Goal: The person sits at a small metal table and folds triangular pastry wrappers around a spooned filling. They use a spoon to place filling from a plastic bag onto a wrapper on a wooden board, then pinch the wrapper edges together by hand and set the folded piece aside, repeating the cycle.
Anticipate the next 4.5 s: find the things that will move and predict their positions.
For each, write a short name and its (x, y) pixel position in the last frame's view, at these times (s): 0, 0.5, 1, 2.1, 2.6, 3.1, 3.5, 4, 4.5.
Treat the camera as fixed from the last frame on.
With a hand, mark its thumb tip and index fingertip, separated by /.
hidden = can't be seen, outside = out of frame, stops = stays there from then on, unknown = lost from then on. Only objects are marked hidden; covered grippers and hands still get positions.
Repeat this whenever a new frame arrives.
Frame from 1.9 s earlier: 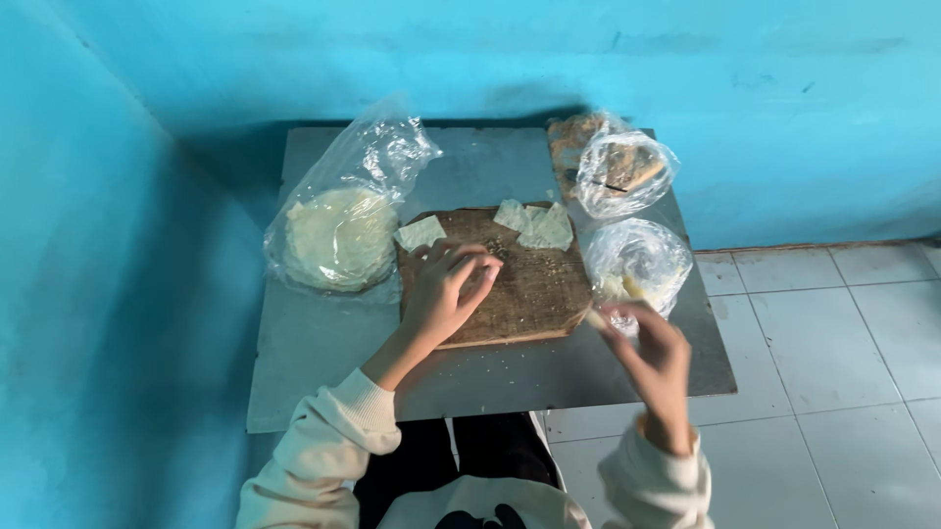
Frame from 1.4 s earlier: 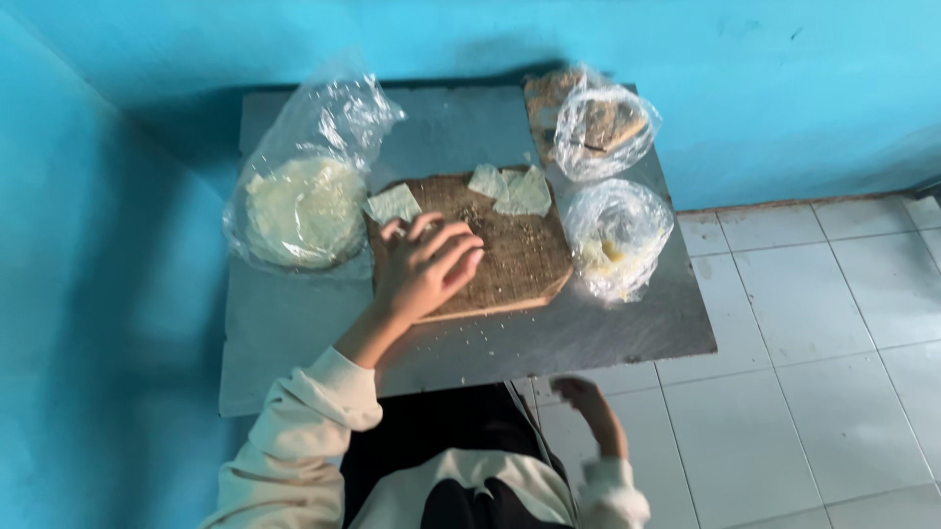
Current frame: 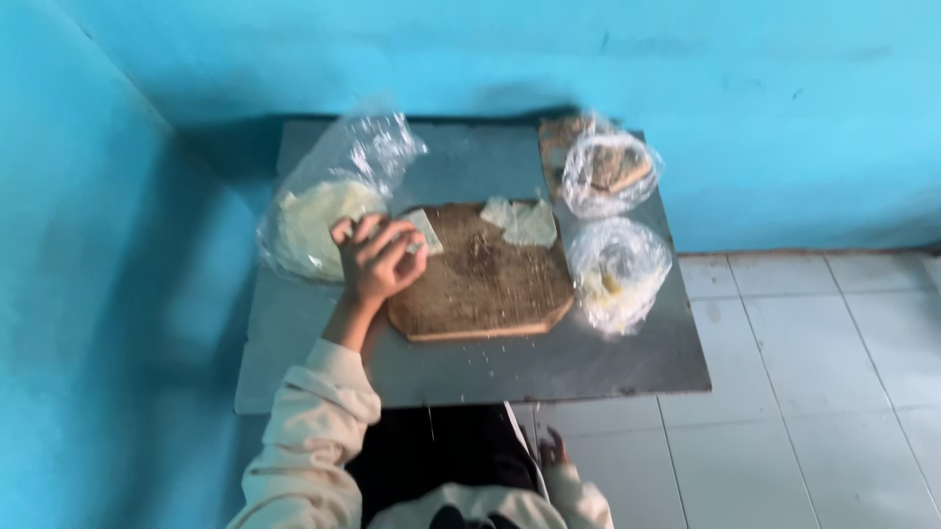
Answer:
triangular pastry wrapper: hidden hidden hidden (423, 240) (428, 246) (430, 242) (436, 250) (479, 241) (524, 236)
left hand: (423, 238)/(416, 241) (415, 240)/(416, 222) (401, 242)/(387, 230) (404, 245)/(394, 218) (415, 256)/(408, 224) (417, 259)/(412, 229) (406, 253)/(400, 230) (410, 253)/(396, 232) (406, 249)/(389, 219)
right hand: (553, 412)/(546, 411) (555, 382)/(547, 383) (653, 375)/(638, 362) (445, 254)/(441, 240) (445, 272)/(430, 249) (444, 273)/(432, 253) (459, 264)/(449, 250) (506, 240)/(494, 233) (557, 221)/(546, 222)

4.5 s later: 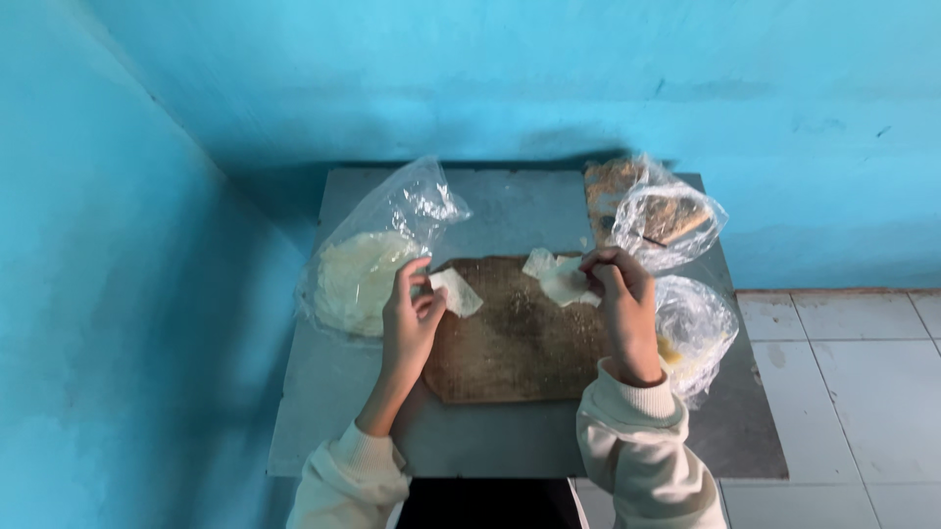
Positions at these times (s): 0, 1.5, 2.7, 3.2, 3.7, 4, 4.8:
triangular pastry wrapper: (566, 279) (528, 356) stops
left hand: (444, 291)/(427, 260) (497, 365)/(502, 357) stops
right hand: (603, 266)/(591, 266) (566, 393)/(560, 375) (648, 345)/(658, 332) (645, 345)/(653, 337) (647, 345)/(663, 345) (648, 344)/(667, 349) (648, 352)/(661, 343)

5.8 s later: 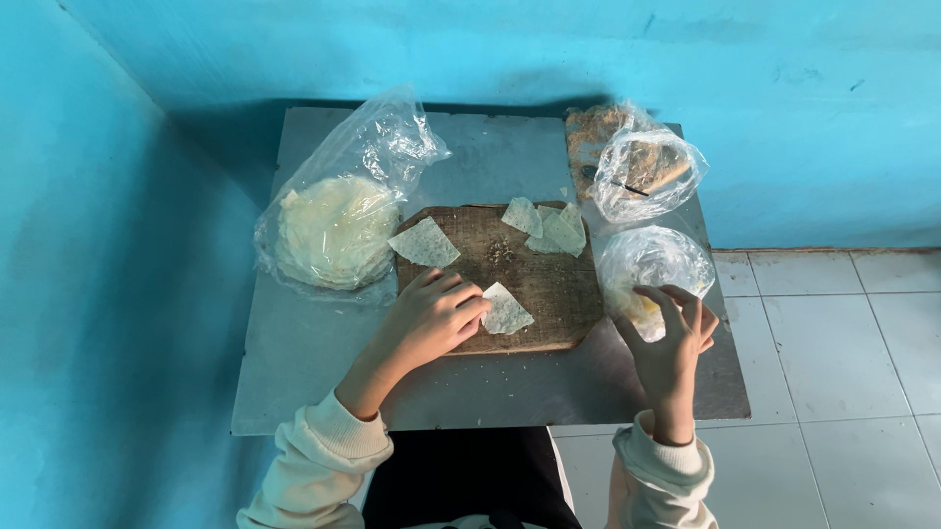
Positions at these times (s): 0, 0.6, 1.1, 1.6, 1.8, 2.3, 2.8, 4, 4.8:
right hand: (616, 323)/(636, 293) (618, 312)/(630, 300) (610, 307)/(626, 286) (616, 302)/(630, 292) (619, 303)/(636, 293) (618, 310)/(645, 298) (636, 312)/(654, 287) (668, 308)/(677, 309) (652, 299)/(661, 295)

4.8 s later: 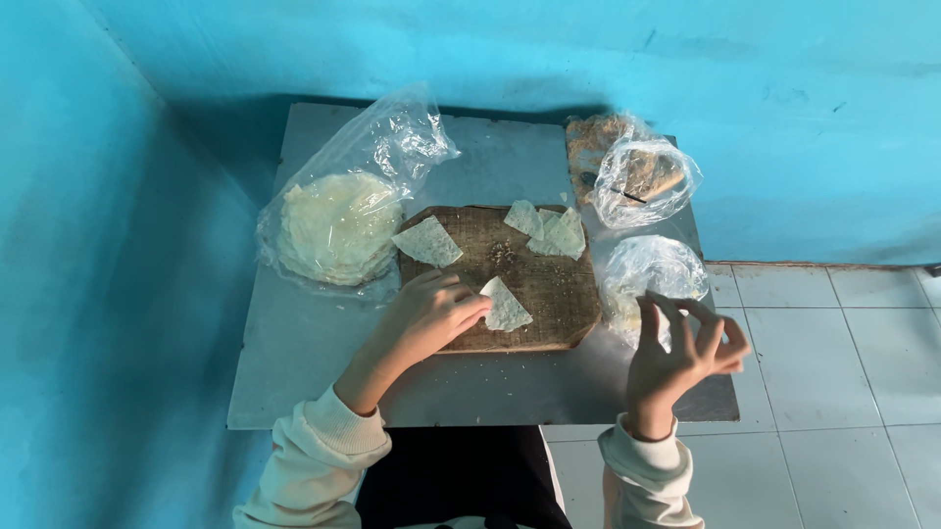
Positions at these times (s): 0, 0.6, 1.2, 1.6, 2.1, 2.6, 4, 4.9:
left hand: (481, 315)/(481, 308) (488, 296)/(472, 296) (479, 291)/(469, 284) (474, 300)/(479, 286) (477, 297)/(481, 286) (484, 294)/(483, 277) (479, 293)/(479, 270) (479, 290)/(481, 266)
right hand: (643, 305)/(652, 301) (571, 327)/(575, 297) (552, 272)/(512, 289) (521, 283)/(498, 277) (502, 323)/(499, 276) (552, 312)/(559, 274) (646, 337)/(669, 306) (542, 306)/(501, 266)

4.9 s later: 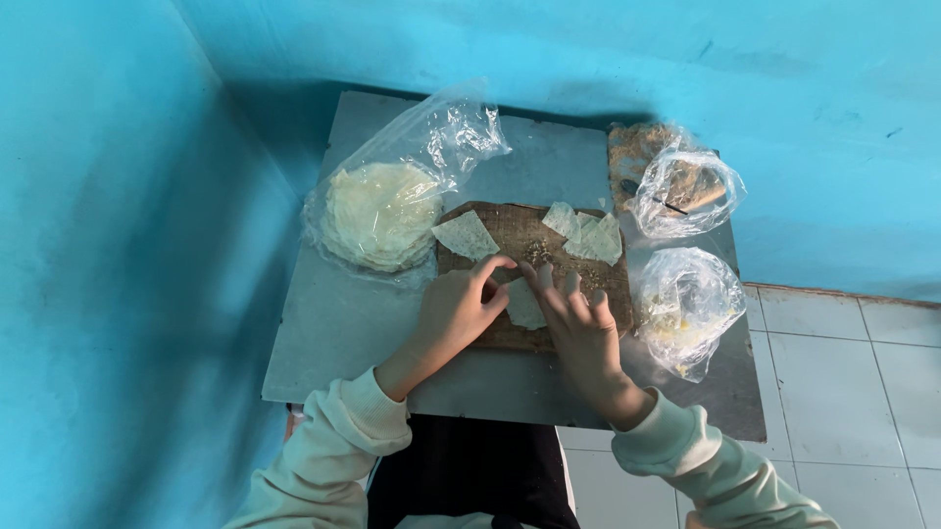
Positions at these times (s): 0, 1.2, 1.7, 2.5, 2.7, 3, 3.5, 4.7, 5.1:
left hand: (506, 288)/(510, 265) (502, 285)/(502, 273) (496, 285)/(495, 274) (496, 289)/(494, 278) stops
right hand: (566, 311)/(529, 267) (707, 325)/(711, 309) (678, 352)/(680, 328) (680, 383)/(686, 367) (672, 386)/(675, 365) (660, 390)/(665, 367) (656, 390)/(664, 373) (667, 396)/(681, 384) (663, 400)/(681, 385)

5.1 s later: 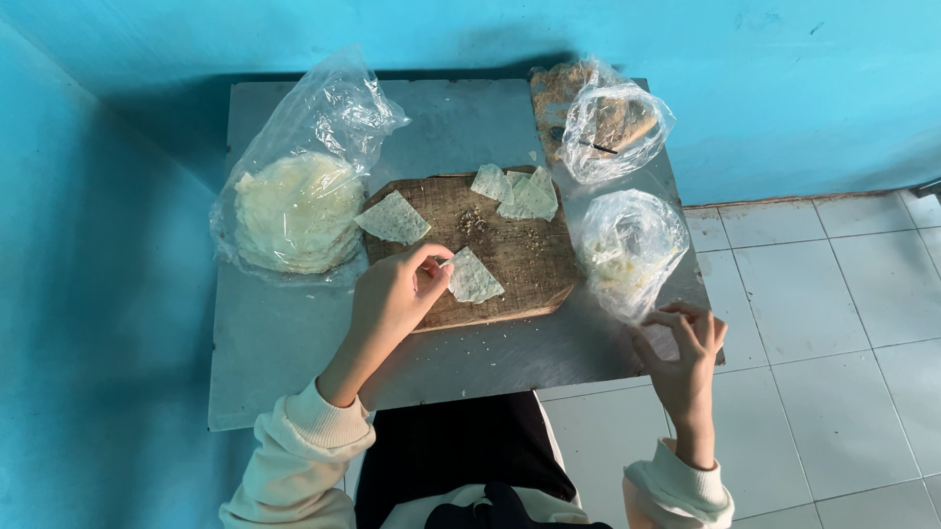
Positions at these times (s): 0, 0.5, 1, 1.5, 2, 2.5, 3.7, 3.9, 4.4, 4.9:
small dark-handled spoon: (604, 148) (604, 148) (604, 148) (604, 148) (604, 148) (604, 148) (604, 110) (605, 109) (608, 116) (614, 128)
left hand: (450, 268)/(448, 257) (451, 267)/(448, 256) (455, 266)/(451, 255) (460, 261)/(464, 251) (461, 263)/(462, 247) (464, 265)/(462, 248) (467, 265)/(466, 235) (475, 265)/(468, 235) (477, 267)/(479, 236) (471, 264)/(469, 236)
right hand: (635, 339)/(648, 322) (633, 331)/(643, 319) (626, 348)/(643, 325) (513, 251)/(494, 242) (521, 263)/(483, 246) (531, 277)/(496, 240) (608, 111)/(604, 104) (602, 98)/(594, 95) (599, 104)/(589, 103) (623, 116)/(606, 114)

